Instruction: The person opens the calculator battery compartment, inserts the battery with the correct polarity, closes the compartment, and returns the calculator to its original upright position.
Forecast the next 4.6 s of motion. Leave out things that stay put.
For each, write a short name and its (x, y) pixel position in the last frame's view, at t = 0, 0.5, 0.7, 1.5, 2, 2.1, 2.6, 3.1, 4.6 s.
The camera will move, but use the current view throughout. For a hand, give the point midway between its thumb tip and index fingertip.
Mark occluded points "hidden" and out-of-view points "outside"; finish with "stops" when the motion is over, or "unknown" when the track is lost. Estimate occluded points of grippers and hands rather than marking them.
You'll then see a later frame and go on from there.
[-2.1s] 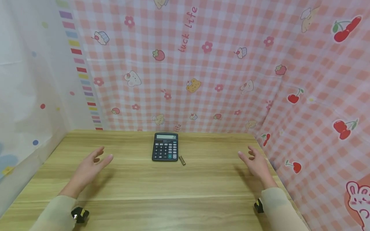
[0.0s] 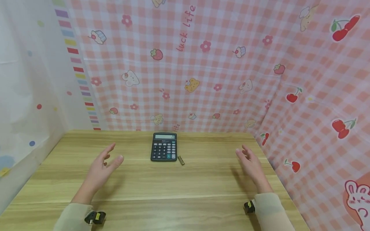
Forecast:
left hand: (120, 148) (122, 149) (124, 149) (127, 150) (128, 151) (129, 151) (133, 152) (135, 153) (140, 154)
right hand: (237, 146) (235, 146) (233, 147) (228, 148) (225, 148) (225, 149) (221, 149) (218, 150) (209, 153)

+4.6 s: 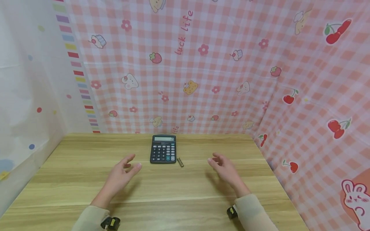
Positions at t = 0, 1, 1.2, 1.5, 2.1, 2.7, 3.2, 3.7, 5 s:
left hand: (139, 156) (142, 157) (144, 157) (145, 157) (149, 157) (151, 158) (152, 157) (153, 157) (155, 152)
right hand: (208, 154) (203, 154) (201, 155) (199, 155) (194, 156) (188, 156) (185, 156) (182, 155) (181, 150)

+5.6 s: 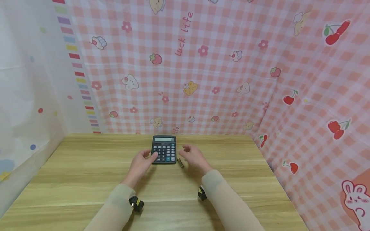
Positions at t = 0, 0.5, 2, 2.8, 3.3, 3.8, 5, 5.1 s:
small cylindrical battery: (181, 163) (181, 163) (181, 163) (173, 167) (171, 170) stops

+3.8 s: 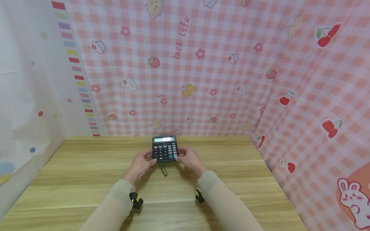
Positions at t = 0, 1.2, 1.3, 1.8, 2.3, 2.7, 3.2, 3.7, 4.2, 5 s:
black desktop calculator: (165, 149) (167, 149) (167, 150) (167, 152) (166, 156) (166, 160) (167, 161) (167, 164) (167, 167) (166, 170)
left hand: (155, 153) (156, 154) (156, 155) (156, 158) (155, 162) (155, 164) (154, 166) (154, 169) (154, 171) (153, 174)
right hand: (176, 152) (177, 152) (177, 153) (178, 156) (178, 159) (178, 162) (179, 164) (179, 167) stops

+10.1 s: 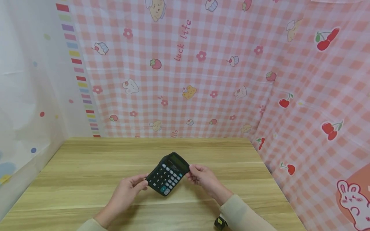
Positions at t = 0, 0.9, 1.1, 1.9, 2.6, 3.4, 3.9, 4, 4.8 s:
black desktop calculator: (168, 174) (168, 173) (168, 173) (169, 180) (169, 184) (167, 188) (168, 189) (168, 190) (167, 194)
left hand: (150, 175) (151, 175) (152, 175) (151, 177) (152, 180) (159, 185) (159, 185) (160, 186) (166, 191)
right hand: (187, 166) (186, 165) (186, 164) (186, 166) (185, 169) (182, 172) (183, 173) (183, 174) (181, 176)

